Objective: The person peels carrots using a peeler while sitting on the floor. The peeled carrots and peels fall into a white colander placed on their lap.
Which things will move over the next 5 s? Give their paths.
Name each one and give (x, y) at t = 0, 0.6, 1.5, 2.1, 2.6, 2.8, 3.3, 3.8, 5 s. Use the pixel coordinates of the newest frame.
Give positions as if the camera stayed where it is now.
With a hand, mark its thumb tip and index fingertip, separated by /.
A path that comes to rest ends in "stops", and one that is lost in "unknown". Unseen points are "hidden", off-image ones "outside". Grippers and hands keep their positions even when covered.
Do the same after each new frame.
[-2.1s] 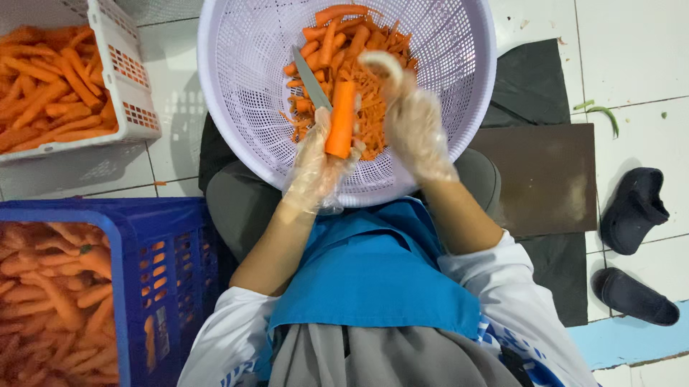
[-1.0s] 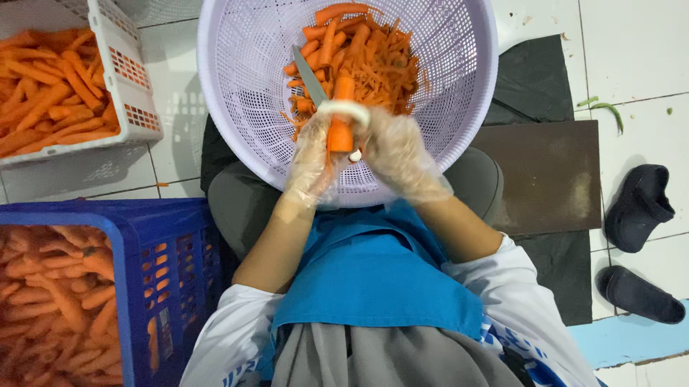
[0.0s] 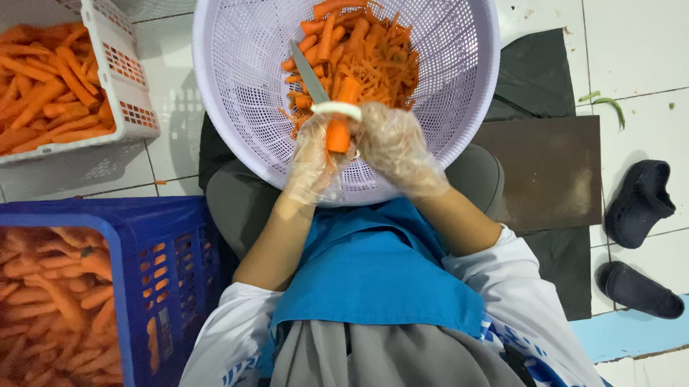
white peeler: (346, 110) (374, 70) (357, 101) (361, 95) (371, 81) (400, 59) (386, 73) (373, 91) (372, 77)
left hand: (324, 107)/(343, 109) (320, 112)/(343, 115) (312, 82)/(336, 78) (327, 96)/(359, 93) (325, 96)/(356, 108) (322, 96)/(354, 105) (324, 97)/(356, 96) (328, 93)/(353, 100) (331, 94)/(349, 97)
right hand: (356, 113)/(363, 115) (380, 82)/(383, 88) (369, 110)/(370, 107) (370, 101)/(375, 105) (379, 87)/(381, 88) (395, 73)/(394, 73) (385, 81)/(386, 87) (378, 102)/(383, 105) (380, 81)/(390, 88)

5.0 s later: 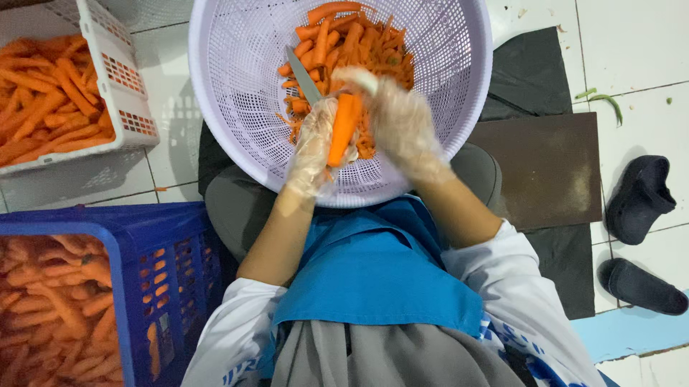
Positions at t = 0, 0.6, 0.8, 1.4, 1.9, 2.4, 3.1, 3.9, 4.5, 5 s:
white peeler: (364, 81) (397, 52) (349, 115) (346, 116) (383, 62) (385, 64) (414, 60) (363, 68) (346, 122) (375, 77)
thick tapered carrot: (343, 129) (343, 131) (339, 127) (338, 127) (340, 119) (339, 93) hidden hidden hidden hidden
slender curved carrot: (321, 43) (321, 43) (321, 43) (321, 43) (321, 43) (321, 43) (321, 43) (348, 75) (336, 114) (335, 120)
left hand: (323, 99)/(342, 101) (319, 104)/(350, 115) (317, 99)/(342, 100) (317, 96)/(346, 104) (323, 94)/(343, 102) (347, 111)/(334, 100) (264, 1)/outside (326, 68)/(345, 71) (324, 116)/(344, 107) (324, 119)/(340, 120)
right hand: (372, 84)/(383, 91) (394, 68)/(396, 76) (362, 113)/(357, 113) (357, 117)/(368, 119) (376, 77)/(377, 87) (367, 88)/(365, 81) (391, 76)/(385, 81) (370, 82)/(370, 81) (358, 123)/(365, 123) (377, 88)/(383, 89)

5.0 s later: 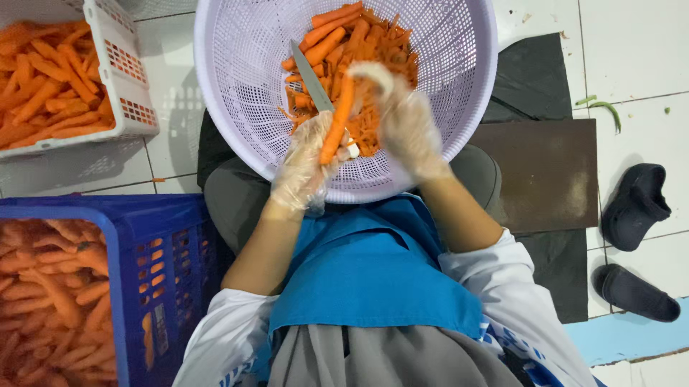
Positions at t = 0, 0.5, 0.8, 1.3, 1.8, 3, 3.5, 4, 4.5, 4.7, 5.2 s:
white peeler: (379, 75) (356, 110) (384, 59) (385, 54) (403, 46) (360, 111) (350, 111) (380, 91) (376, 74) (349, 127) (359, 93)
slender curved carrot: (340, 118) (341, 119) (348, 126) (336, 118) (333, 123) (336, 133) (338, 134) (338, 109) (339, 123) (332, 119) (340, 134)
left hand: (325, 116)/(342, 118) (322, 112)/(341, 100) (323, 117)/(351, 108) (315, 109)/(341, 103) (307, 111)/(335, 100) (326, 117)/(343, 108) (328, 117)/(346, 118) (343, 113)/(338, 82) (330, 91)/(344, 62) (315, 88)/(331, 59) (319, 98)/(346, 82)
right hand: (381, 87)/(387, 88) (365, 103)/(363, 104) (391, 69)/(390, 68) (381, 76)/(384, 84) (390, 70)/(391, 77) (367, 112)/(368, 111) (358, 108)/(371, 110) (365, 93)/(356, 104) (365, 102)/(360, 89) (349, 136)/(354, 131) (361, 110)/(367, 107)

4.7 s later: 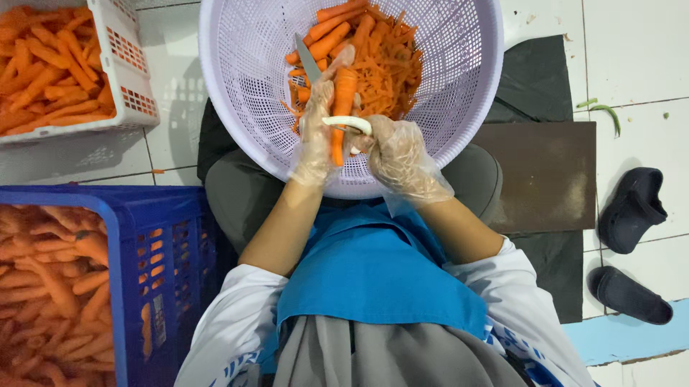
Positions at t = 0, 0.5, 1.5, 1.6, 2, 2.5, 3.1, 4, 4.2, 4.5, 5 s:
white peeler: (356, 124) (366, 90) (356, 114) (356, 115) (418, 47) (352, 119) (398, 48) (386, 54) (409, 40) (349, 112) (397, 53)
slender curved carrot: (341, 114) (348, 129) (350, 120) (351, 121) (355, 121) (348, 114) (356, 117) (355, 111) (350, 111) (345, 101) (341, 106)
left hand: (323, 83)/(339, 55) (326, 93)/(353, 78) (335, 110)/(354, 113) (336, 111)/(356, 114) (339, 106)/(356, 107) (332, 114)/(349, 114) (340, 110)/(359, 114) (338, 112)/(352, 115) (334, 108)/(352, 111) (327, 113)/(345, 107) (325, 103)/(353, 103)
right hand: (356, 132)/(360, 128) (368, 107)/(374, 104) (361, 125)/(370, 125) (362, 124)/(374, 127) (407, 65)/(401, 71) (360, 128)/(365, 126) (382, 68)/(375, 76) (389, 72)/(395, 80) (404, 64)/(405, 75) (358, 119)/(367, 119) (391, 75)/(391, 83)

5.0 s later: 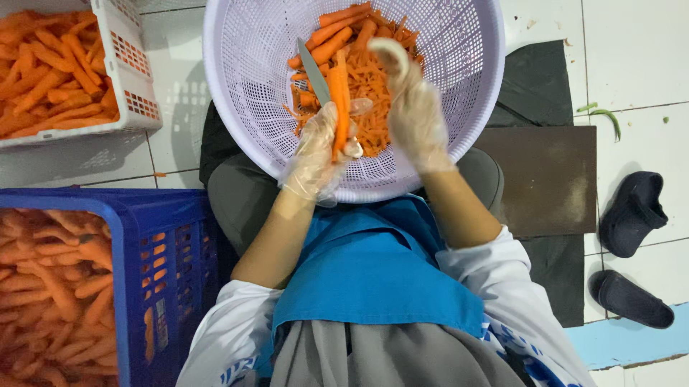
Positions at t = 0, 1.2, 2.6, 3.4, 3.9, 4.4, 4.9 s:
white peeler: (396, 56) (368, 68) (404, 47) (399, 48) (386, 65) (383, 56) (382, 66)
slender curved carrot: (341, 109) (346, 108) (339, 108) (343, 108) (352, 108) (362, 123) (347, 102)
left hand: (325, 106)/(353, 105) (329, 107)/(343, 121) (319, 107)/(345, 114) (322, 110)/(352, 113) (327, 114)/(344, 133) (346, 112)/(361, 120) (329, 105)/(348, 100)
right hand: (391, 78)/(391, 85) (370, 87)/(377, 90) (397, 69)/(397, 79) (390, 71)/(387, 74) (382, 82)/(386, 87) (361, 79)/(358, 78) (374, 91)/(364, 87)

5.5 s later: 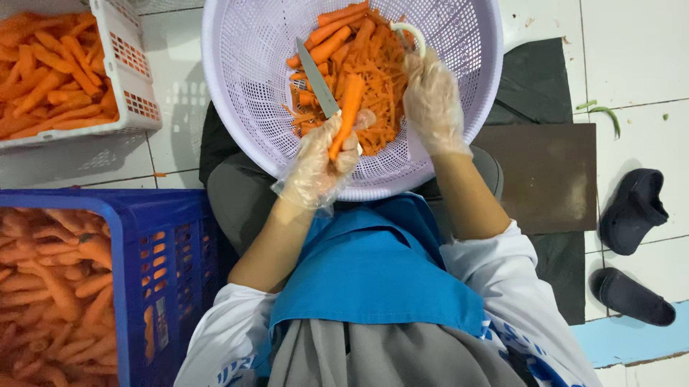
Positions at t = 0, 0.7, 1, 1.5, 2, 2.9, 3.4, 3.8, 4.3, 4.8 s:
white peeler: (416, 39) (380, 67) (422, 58) (434, 51) (419, 58) (418, 43) (354, 101) (386, 62) (364, 74) (385, 59)
slender curved carrot: (348, 115) (348, 135) (253, 75) hidden hidden hidden hidden hidden hidden hidden
thick blunt carrot: (329, 45) (329, 45) (329, 45) (329, 45) (355, 18) (373, 42) (335, 113) (329, 115) (339, 123) (344, 127)
left hand: (331, 118)/(351, 125) (348, 127)/(354, 135) (247, 80)/(262, 81) outside (335, 59)/(324, 30) (338, 65)/(347, 42) (315, 106)/(349, 108) (314, 108)/(341, 109) (326, 110)/(340, 99) (323, 115)/(345, 115)
right hand: (405, 58)/(405, 73) (362, 94)/(362, 88) (393, 84)/(393, 85) (406, 68)/(406, 54) (401, 62)/(401, 54) (408, 57)/(400, 50) (359, 116)/(366, 114) (384, 87)/(372, 83) (375, 94)/(380, 100) (384, 71)/(383, 77)

